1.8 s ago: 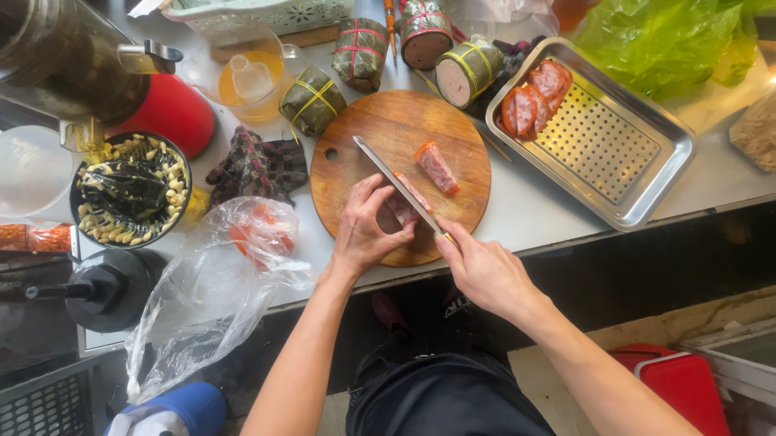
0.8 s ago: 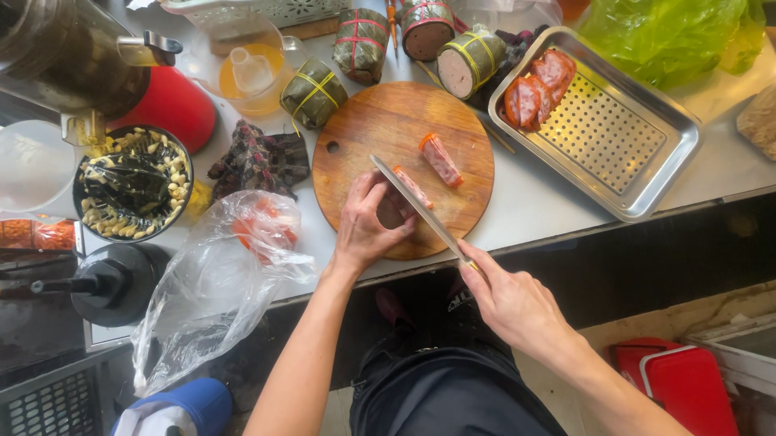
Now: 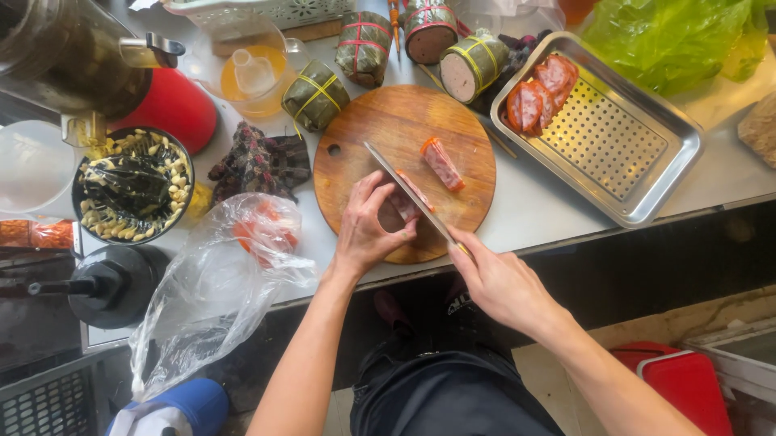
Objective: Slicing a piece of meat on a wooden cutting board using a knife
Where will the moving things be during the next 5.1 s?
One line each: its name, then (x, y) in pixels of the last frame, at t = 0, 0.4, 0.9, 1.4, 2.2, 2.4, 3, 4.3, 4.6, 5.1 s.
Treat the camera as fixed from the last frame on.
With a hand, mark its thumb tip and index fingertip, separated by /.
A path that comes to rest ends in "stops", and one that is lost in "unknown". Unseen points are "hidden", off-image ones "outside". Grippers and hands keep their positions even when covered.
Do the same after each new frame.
kitchen knife with wooden handle: (417, 201) (426, 191) (428, 223) (429, 219) (438, 203) (416, 211) (431, 222) (414, 212) (414, 210) (402, 191)
right hand: (456, 251)/(448, 236) (461, 231)/(452, 219) (468, 274)/(459, 252) (467, 266)/(457, 250) (469, 239)/(456, 230) (454, 262)/(445, 244) (472, 275)/(461, 259) (454, 264)/(444, 247) (453, 258)/(444, 242) (442, 238)/(432, 227)

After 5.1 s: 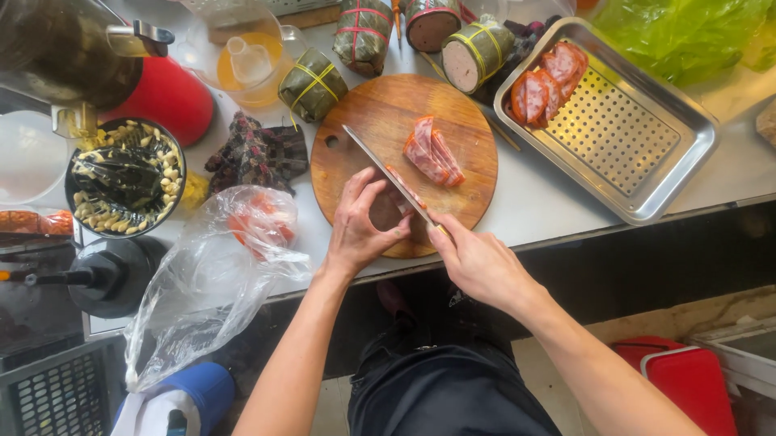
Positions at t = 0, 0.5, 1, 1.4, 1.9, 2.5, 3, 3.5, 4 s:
kitchen knife with wooden handle: (399, 185) (412, 190) (408, 209) (398, 191) (394, 186) (428, 197) (416, 220) (417, 220) (402, 199)
right hand: (439, 234)/(430, 222) (455, 229)/(445, 223) (448, 261)/(442, 244) (437, 244)/(429, 230) (433, 237)/(423, 224) (457, 240)/(445, 231) (455, 273)/(446, 252) (454, 266)/(443, 250) (439, 245)/(431, 234)

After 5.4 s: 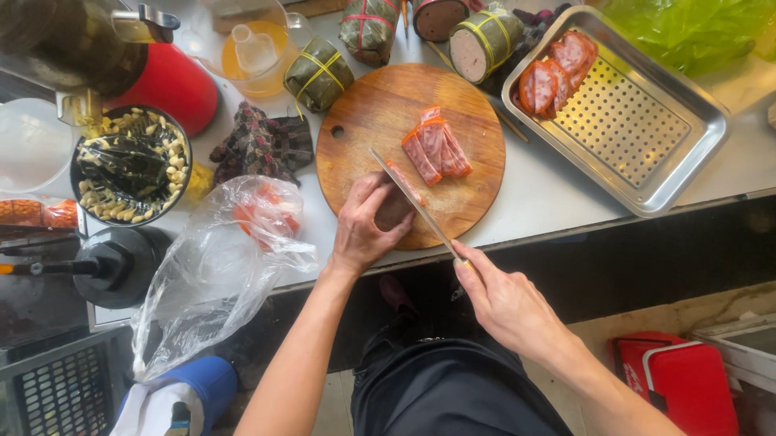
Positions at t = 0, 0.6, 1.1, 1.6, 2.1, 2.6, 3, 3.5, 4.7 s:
kitchen knife with wooden handle: (422, 212) (400, 177) (406, 183) (430, 166) (405, 191) (397, 183) (411, 204) (405, 190) (412, 192)
right hand: (457, 263)/(445, 243) (438, 229)/(426, 219) (443, 232)/(431, 223) (466, 221)/(454, 215) (446, 246)/(431, 231) (438, 242)/(428, 224) (444, 253)/(433, 235) (438, 239)/(430, 226) (453, 245)/(442, 233)

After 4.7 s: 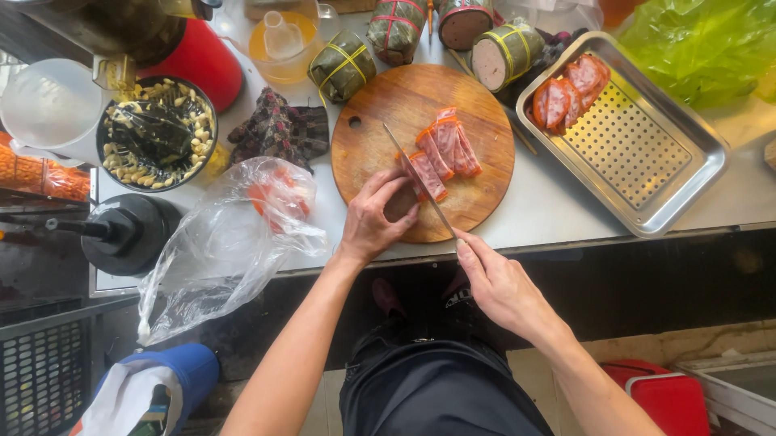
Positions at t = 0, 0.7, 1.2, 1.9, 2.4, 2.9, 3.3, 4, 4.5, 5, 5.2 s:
kitchen knife with wooden handle: (427, 190) (417, 175) (433, 186) (421, 193) (421, 194) (409, 173) (425, 201) (431, 202) (411, 169) (447, 181) (478, 166)
chunk of red cured meat: (411, 179) (413, 173) (410, 180) (410, 179) (410, 178) (412, 178) (412, 181) (413, 192) (413, 196) (412, 185) (411, 177)
right hand: (462, 244)/(451, 233) (449, 230)/(441, 221) (471, 241)/(458, 232) (461, 248)/(450, 235) (464, 252)/(452, 239) (447, 228)/(438, 215) (467, 258)/(454, 247) (471, 260)/(456, 254) (455, 238)/(442, 234) (477, 233)/(461, 224) (501, 236)/(490, 218)

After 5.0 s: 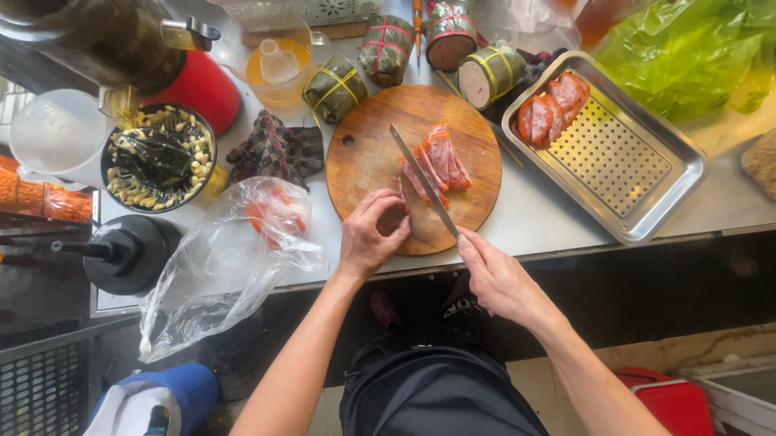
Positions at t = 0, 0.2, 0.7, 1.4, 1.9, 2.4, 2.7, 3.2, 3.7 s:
kitchen knife with wooden handle: (430, 193) (460, 178) (487, 199) (635, 156) (723, 117) (685, 110) (690, 121) (634, 118) (599, 127)
pile of cured meat slices: (438, 161) (438, 161) (442, 154) (585, 94) (571, 98) (551, 123) stops
cut leaf-wrapped pork roll with yellow ties: (491, 75) (491, 75) (491, 75) (491, 75) (491, 75) (491, 75) (490, 74) (437, 130) (408, 154)
left hand: (409, 216)/(403, 202) (413, 203)/(402, 187) (473, 165)/(430, 129) (580, 106)/(592, 70) (604, 112)/(567, 76) (521, 90)/(498, 68) (488, 97)/(503, 34) (462, 148)/(421, 88) (410, 163)/(381, 128)
right hand: (465, 242)/(450, 234) (488, 244)/(477, 227) (505, 254)/(490, 237) (603, 205)/(592, 208) (669, 194)/(646, 180) (652, 189)/(629, 168) (649, 183)/(637, 153) (574, 184)/(596, 140) (395, 179)/(415, 130)

